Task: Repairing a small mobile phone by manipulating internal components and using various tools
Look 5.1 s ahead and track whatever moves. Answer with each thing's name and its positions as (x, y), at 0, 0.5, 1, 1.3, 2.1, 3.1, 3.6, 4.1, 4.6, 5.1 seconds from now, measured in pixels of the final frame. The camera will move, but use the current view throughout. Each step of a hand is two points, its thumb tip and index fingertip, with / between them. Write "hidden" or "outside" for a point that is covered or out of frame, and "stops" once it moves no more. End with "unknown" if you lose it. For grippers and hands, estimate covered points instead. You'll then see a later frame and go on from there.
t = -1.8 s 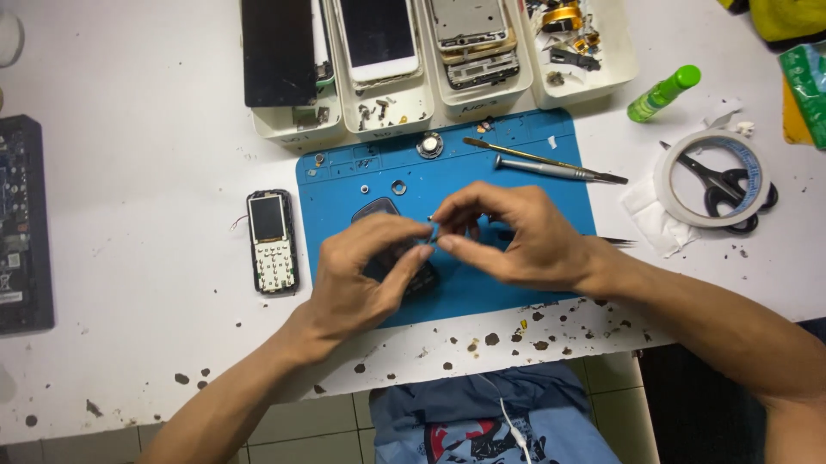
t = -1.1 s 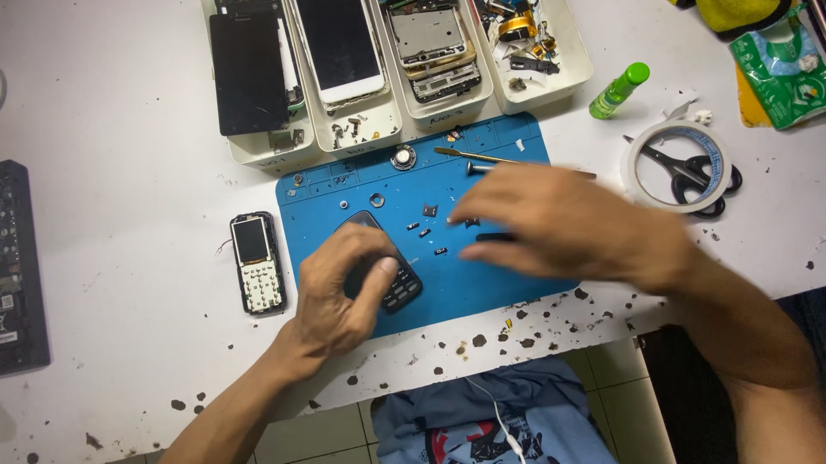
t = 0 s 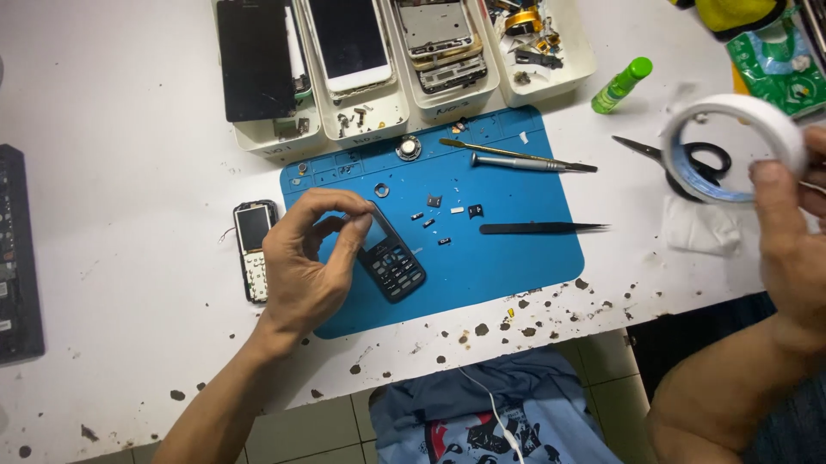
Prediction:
white double-sided tape roll: (733, 150) (508, 210) (466, 243) (460, 262) (458, 289) (456, 302) (472, 295) (471, 291) (492, 282) (497, 285)
tiny black phone component: (370, 213) (396, 236) hidden hidden (456, 284) (477, 265) (486, 279) (482, 293) (487, 258) (479, 250)
left hand: (366, 222)/(364, 209) (396, 244)/(392, 226) (436, 284)/(437, 279) (427, 282)/(427, 275) (458, 286)/(447, 281) (473, 302)/(463, 283) (460, 282)/(453, 276) (461, 269)/(456, 264) (480, 259)/(473, 249) (477, 262)/(475, 249)
right hand: (766, 163)/(776, 153) (536, 182)/(521, 152) (475, 205)/(467, 184) (478, 227)/(474, 203) (477, 286)/(459, 290) (493, 267)/(491, 258) (482, 285)/(495, 279) (480, 293)/(492, 290) (497, 266)/(496, 257) (487, 257)/(488, 247)

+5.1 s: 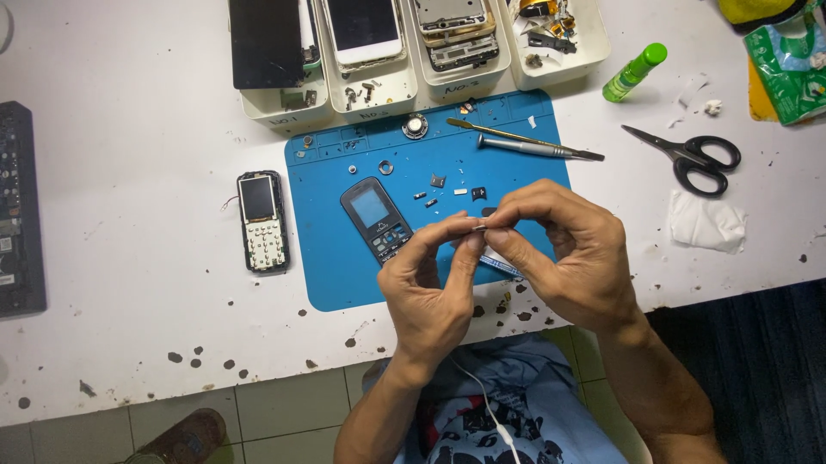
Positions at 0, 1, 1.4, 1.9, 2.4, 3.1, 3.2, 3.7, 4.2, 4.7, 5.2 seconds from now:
white double-sided tape roll: (497, 262) (500, 265) (498, 263) (501, 267) (508, 256) (496, 256) (495, 248) (497, 228) (506, 231) (492, 246) (486, 247)
tiny black phone component: (481, 227) (483, 229) (485, 228) (490, 233) hidden hidden hidden hidden hidden (505, 236) (505, 239)
left hand: (479, 238)/(478, 225) (479, 236)/(481, 223) (480, 239)/(480, 227) (489, 242)/(490, 238) (505, 243)/(494, 228) (511, 247)/(507, 222) (506, 243)/(499, 223) (515, 246)/(501, 245) (519, 249)/(506, 246) (515, 250)/(497, 239) (496, 255)/(496, 222)
right hand: (489, 234)/(491, 224) (486, 230)/(490, 219) (485, 234)/(493, 224) (495, 243)/(498, 230) (504, 245)/(503, 233) (516, 223)/(509, 213) (518, 221)/(511, 212) (517, 230)/(527, 224) (526, 226)/(528, 228) (514, 229)/(515, 229) (509, 241)/(513, 230)

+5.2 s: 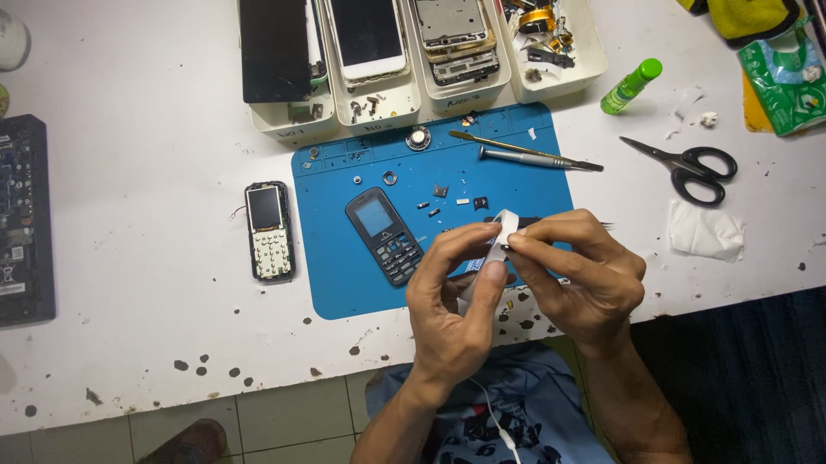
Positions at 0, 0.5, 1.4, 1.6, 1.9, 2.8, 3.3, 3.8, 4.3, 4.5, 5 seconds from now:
tiny black phone component: (506, 247) (500, 257) (498, 261) (495, 259) (497, 260) (511, 266) (502, 266) (490, 263) (486, 267) (479, 264) hidden
left hand: (498, 262)/(497, 231) (504, 265)/(498, 243) (500, 264)/(494, 255) (498, 265)/(493, 248) (497, 266)/(493, 244) (508, 269)/(503, 257) (500, 265)/(500, 252) (485, 271)/(482, 265) (489, 273)/(483, 261) (481, 269)/(481, 255) (469, 261)/(475, 249)
right hand: (510, 249)/(514, 239) (506, 253)/(501, 255) (513, 254)/(504, 254) (512, 255)/(502, 253) (509, 255)/(506, 250) (515, 263)/(519, 253) (502, 271)/(519, 254) (497, 268)/(520, 257) (491, 273)/(545, 260) (536, 261)/(568, 241) (722, 196)/(724, 157)

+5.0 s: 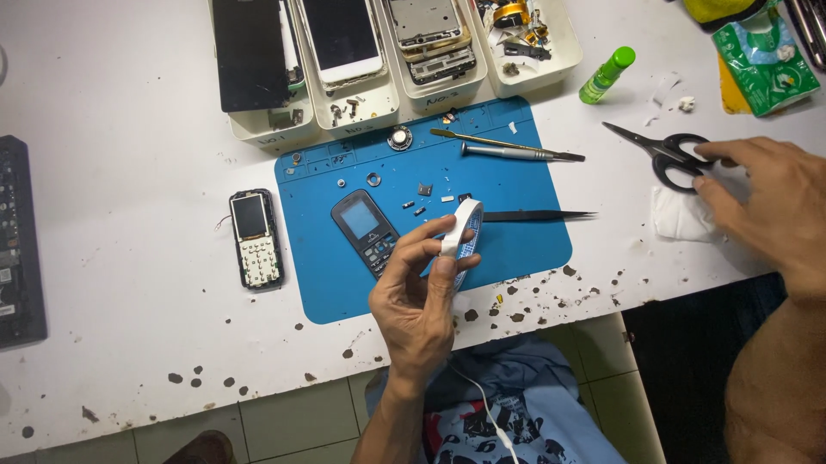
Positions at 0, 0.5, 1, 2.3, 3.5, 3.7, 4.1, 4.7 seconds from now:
white double-sided tape roll: (462, 242) (463, 243) (462, 242) (466, 243) (472, 248) (474, 247) (479, 249) (467, 245)
black-handled scissors: (663, 151) (677, 141) (557, 276) (525, 289) (526, 289) (528, 287) (528, 285) (619, 224)
left hand: (449, 258)/(454, 246) (454, 262)/(458, 247) (454, 264)/(458, 250) (467, 271)/(463, 253) (473, 278)/(466, 259) (476, 280)/(469, 260) (486, 282)/(480, 265) (463, 274)/(463, 259)
right hand: (702, 180)/(701, 142) (697, 165)/(671, 121) (562, 333)/(527, 262) (533, 331)/(492, 273) (540, 329)/(490, 276) (541, 319)/(496, 275) (546, 309)/(497, 271) (619, 265)/(628, 216)

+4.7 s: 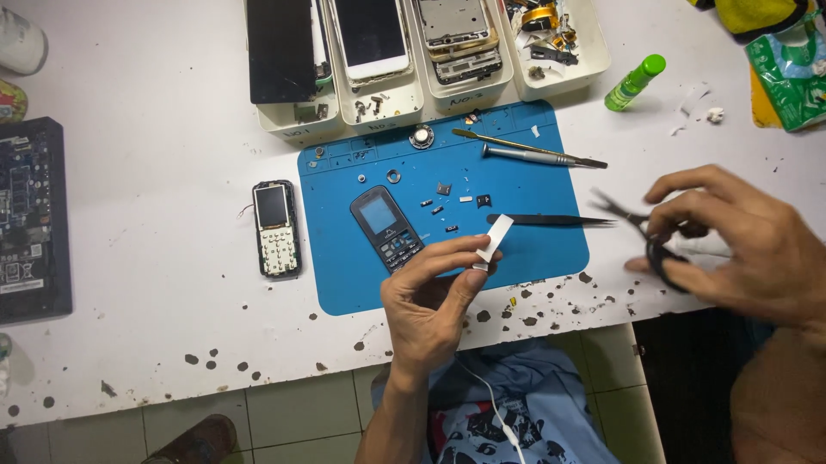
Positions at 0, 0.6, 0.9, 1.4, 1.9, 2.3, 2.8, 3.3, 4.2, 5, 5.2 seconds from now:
white double-sided tape roll: (492, 244) (493, 245) (495, 247) (493, 243) (524, 257) (756, 112) (739, 99) (715, 98) stops
black-handled scissors: (643, 232) (696, 183) (695, 177) (690, 177) stops
tiny black phone component: (480, 267) hidden hidden hidden hidden (369, 238) (350, 191) (400, 188) (424, 218) (430, 208) (427, 209)
left hand: (483, 273)/(483, 258) (473, 265)/(479, 252) (469, 259)/(478, 251) (469, 257)/(480, 253) (461, 265)/(470, 256) (362, 242)/(366, 233) (350, 203)/(347, 184) (398, 200)/(402, 184) (415, 221)/(408, 184) (408, 211)/(402, 186) (422, 224)/(414, 192)
right hand: (639, 273)/(652, 224) (701, 215)/(697, 179) (699, 203)/(693, 169) (686, 210)/(691, 162) (571, 277)/(552, 241) (736, 165)/(751, 140) (730, 133)/(733, 114) (549, 194)/(543, 158) (433, 213)/(423, 209) (441, 207)/(435, 212) (439, 211)/(434, 220)

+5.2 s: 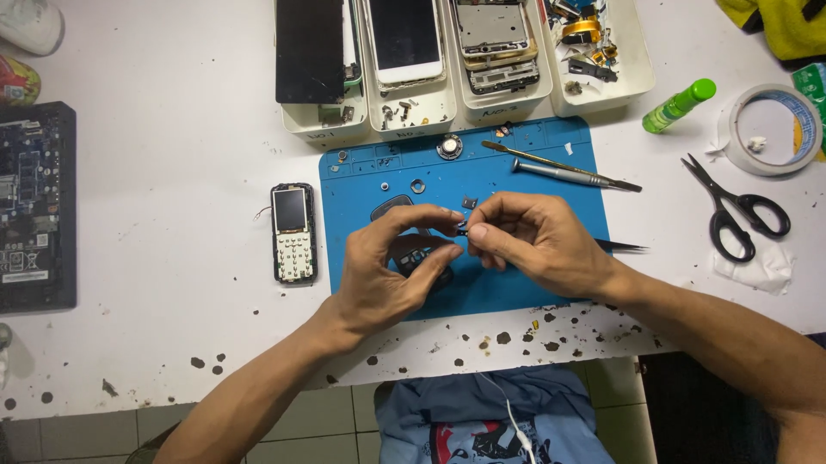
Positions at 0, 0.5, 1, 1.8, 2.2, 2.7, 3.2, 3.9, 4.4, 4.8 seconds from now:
tiny black phone component: (462, 228) (464, 265) (467, 263) (458, 248) (459, 245) (460, 240) (458, 237) (463, 250) (460, 239) (459, 243)
left hand: (456, 244)/(451, 211) (462, 265)/(453, 254) (460, 263)/(454, 243) (450, 251)/(459, 240) (452, 248)/(459, 231) (449, 242)/(420, 210) (437, 223)/(426, 202) (460, 251)/(429, 208) (460, 245)/(451, 225) (458, 247)/(454, 239)
right hand: (474, 230)/(466, 239) (470, 260)/(467, 276) (475, 262)/(467, 258) (467, 255)/(465, 252) (467, 249)/(467, 243) (472, 235)/(464, 229) (467, 240)/(463, 242) (471, 244)/(468, 245) (477, 243)/(468, 244) (468, 251)/(460, 243)

